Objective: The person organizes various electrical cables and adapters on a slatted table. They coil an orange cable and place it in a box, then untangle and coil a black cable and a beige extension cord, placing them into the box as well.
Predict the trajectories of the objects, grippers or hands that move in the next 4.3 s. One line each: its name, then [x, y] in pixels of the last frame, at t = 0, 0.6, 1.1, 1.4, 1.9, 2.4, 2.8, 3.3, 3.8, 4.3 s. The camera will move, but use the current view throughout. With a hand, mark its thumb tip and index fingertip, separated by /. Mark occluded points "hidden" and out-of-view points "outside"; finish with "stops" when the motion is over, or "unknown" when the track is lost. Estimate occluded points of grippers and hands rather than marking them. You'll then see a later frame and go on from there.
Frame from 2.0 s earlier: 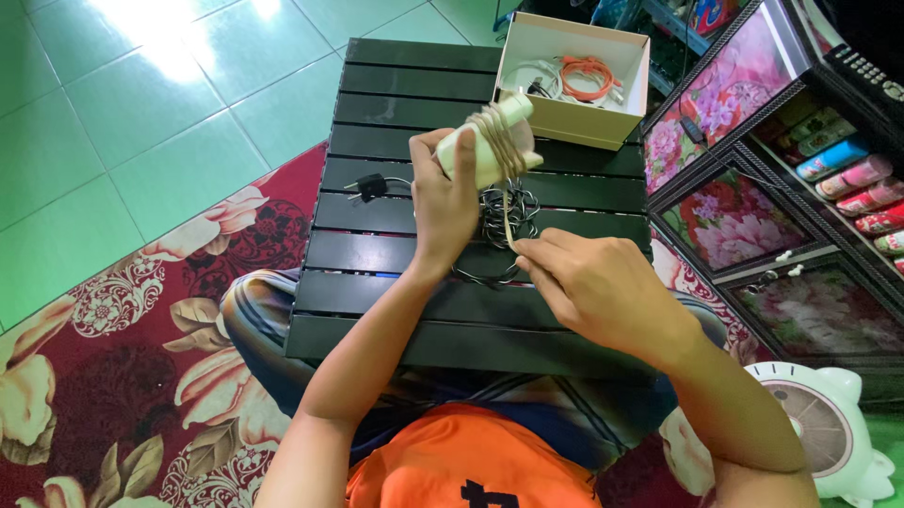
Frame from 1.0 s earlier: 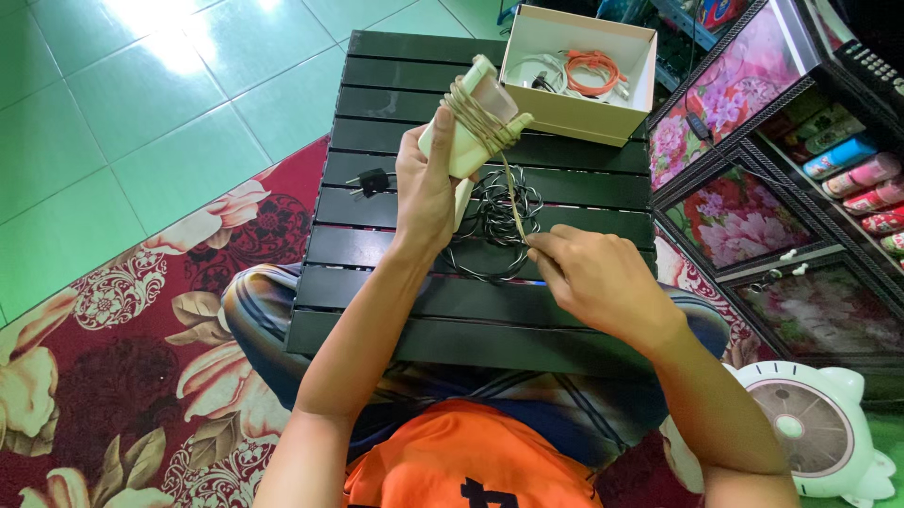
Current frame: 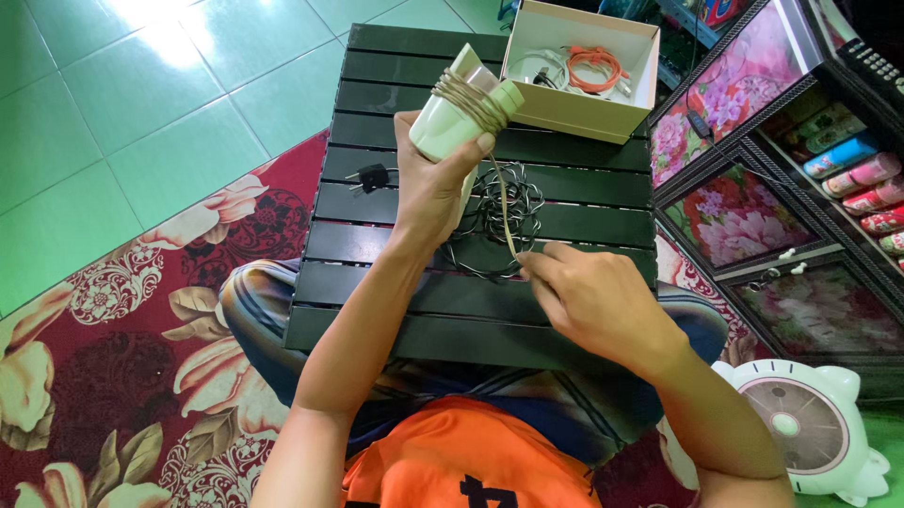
cream device with beige cord: [463, 107] [525, 164] [537, 217] [529, 241] [524, 209] [506, 150] [518, 154] [526, 212] [608, 108] [550, 46]
left hand: [485, 138]/[443, 116] [534, 188]/[500, 135] [529, 240]/[548, 173] [494, 246]/[535, 207] [514, 195]/[518, 167] [451, 141]/[474, 127] [512, 159]/[495, 128] [529, 196]/[535, 170] [518, 141]/[502, 115] [536, 65]/[531, 16]
right hand: [529, 280]/[523, 264] [578, 249]/[576, 235] [590, 205]/[587, 188] [571, 220]/[565, 211] [542, 200]/[534, 193] [517, 234]/[521, 195] [525, 241]/[525, 206] [539, 220]/[553, 160] [621, 111]/[623, 88] [541, 83]/[559, 17]

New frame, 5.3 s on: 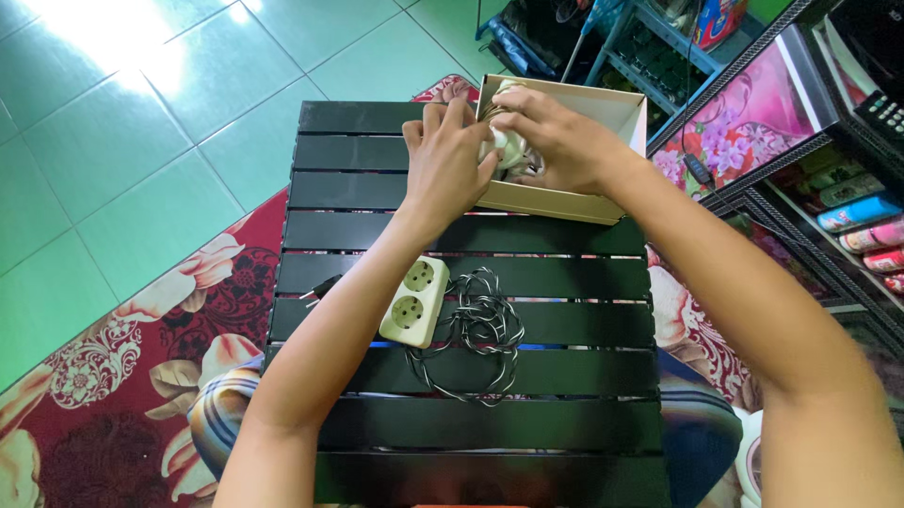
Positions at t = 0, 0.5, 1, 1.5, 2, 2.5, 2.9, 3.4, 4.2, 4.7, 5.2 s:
two-socket power strip with black-and-white cord: [415, 301] [415, 301] [415, 301] [415, 301] [415, 301] [415, 301] [415, 301] [415, 301] [415, 301] [399, 281] [358, 262]
left hand: [494, 159]/[489, 138] [501, 156]/[502, 137] [480, 138]/[484, 121] [448, 183]/[437, 140] [394, 297]/[378, 256] [406, 314]/[385, 259] [405, 318]/[388, 265] [406, 322]/[388, 267] [408, 322]/[390, 269] [423, 322]/[385, 259] [386, 304]/[323, 253]
right hand: [519, 179]/[496, 125] [512, 171]/[527, 86] [514, 177]/[527, 106] [517, 202]/[533, 178] [415, 326]/[419, 289] [423, 311]/[440, 257] [435, 306]/[449, 255] [438, 303]/[450, 254] [439, 302]/[450, 254] [441, 300]/[449, 264] [464, 279]/[483, 273]

